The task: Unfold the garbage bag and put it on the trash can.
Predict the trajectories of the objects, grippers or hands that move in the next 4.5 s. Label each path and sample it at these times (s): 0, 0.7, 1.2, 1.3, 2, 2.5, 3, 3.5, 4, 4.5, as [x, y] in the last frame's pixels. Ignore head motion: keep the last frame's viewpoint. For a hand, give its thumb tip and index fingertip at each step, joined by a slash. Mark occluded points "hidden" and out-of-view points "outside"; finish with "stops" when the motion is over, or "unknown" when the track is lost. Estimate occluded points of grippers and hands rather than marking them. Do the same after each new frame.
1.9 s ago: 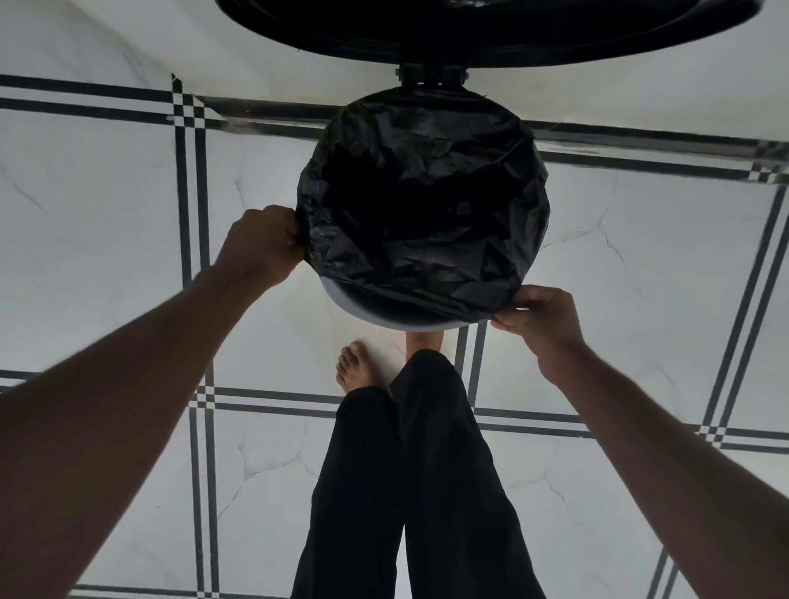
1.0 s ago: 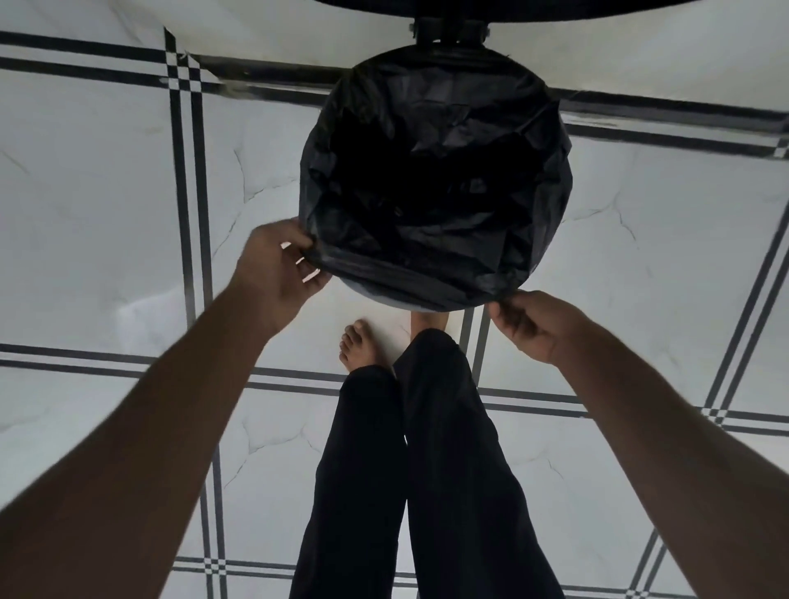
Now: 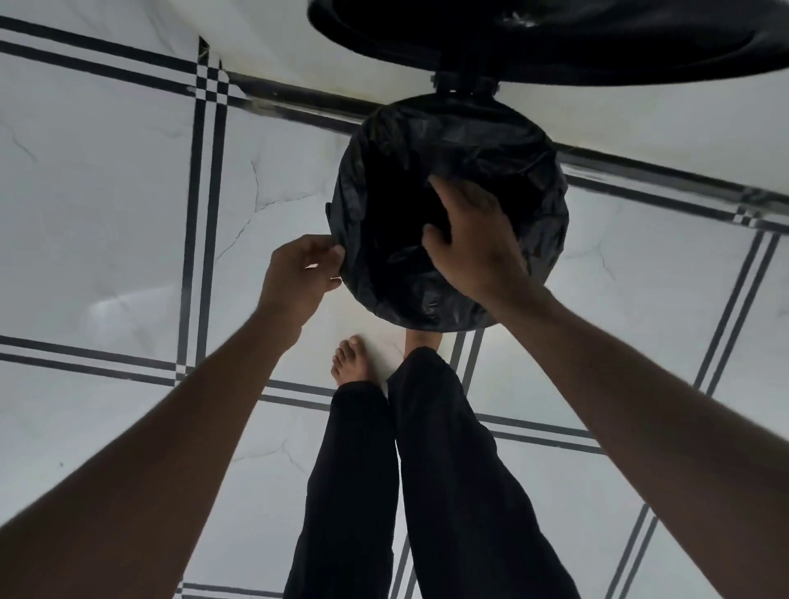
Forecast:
left hand: [340, 249]/[343, 248] [335, 254]/[347, 252] [341, 251]/[350, 252] [343, 251]/[351, 254] [341, 252]/[347, 255] [343, 249]/[352, 255] [323, 243]/[325, 254] [357, 297]/[362, 289] [361, 314]/[359, 289] [320, 229]/[330, 216]
right hand: [428, 227]/[435, 179] [421, 202]/[426, 199] [364, 246]/[369, 253] [389, 249]/[396, 248] [426, 248]/[437, 235] [424, 249]/[420, 248] [446, 207]/[440, 192] [522, 317]/[524, 310] [531, 284]/[545, 283] [567, 262]/[546, 250]

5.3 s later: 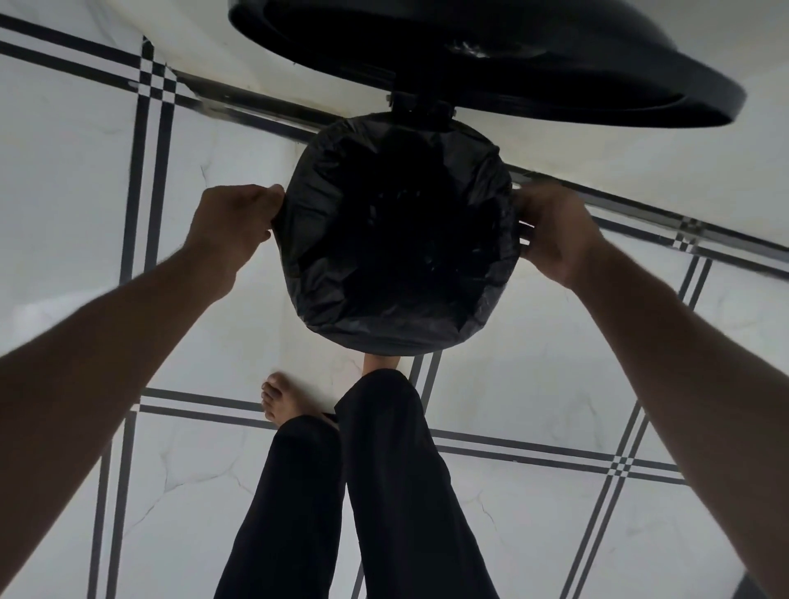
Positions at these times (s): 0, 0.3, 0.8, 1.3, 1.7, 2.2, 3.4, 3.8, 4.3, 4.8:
left hand: [286, 187]/[290, 210] [287, 194]/[289, 196] [324, 120]/[334, 130] [346, 116]/[349, 131] [332, 91]/[332, 136] [268, 231]/[261, 216] [277, 294]/[314, 299] [266, 294]/[317, 303] [259, 280]/[311, 291] [259, 280]/[313, 291]
right hand: [513, 199]/[499, 203] [492, 153]/[473, 173] [497, 161]/[486, 170] [476, 133]/[466, 147] [471, 131]/[469, 144] [519, 167]/[504, 184] [519, 315]/[472, 317] [529, 298]/[471, 297] [542, 262]/[533, 259] [534, 173]/[489, 200]

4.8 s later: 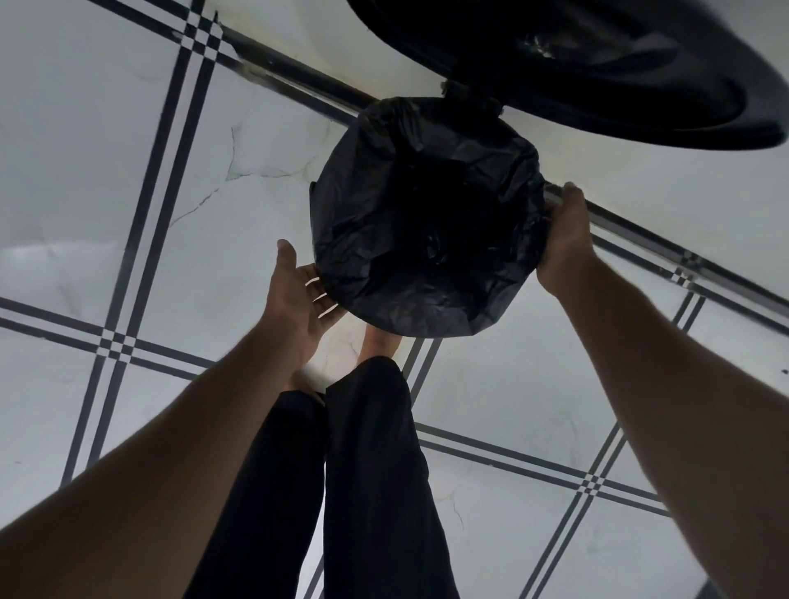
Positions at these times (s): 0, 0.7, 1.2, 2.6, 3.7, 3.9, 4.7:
black garbage bag: [429, 216] [429, 217] [431, 219] [432, 216] [433, 214] [431, 215] [456, 224]
left hand: [286, 242]/[333, 263] [287, 241]/[337, 263] [338, 108]/[336, 108] [297, 262]/[332, 281] [295, 260]/[337, 274] [295, 258]/[335, 271] [282, 187]/[287, 159]
right hand: [564, 181]/[515, 202] [575, 170]/[528, 186] [573, 171]/[530, 187] [523, 312]/[493, 309] [459, 335]/[412, 317] [482, 336]/[437, 317] [672, 247]/[666, 229]

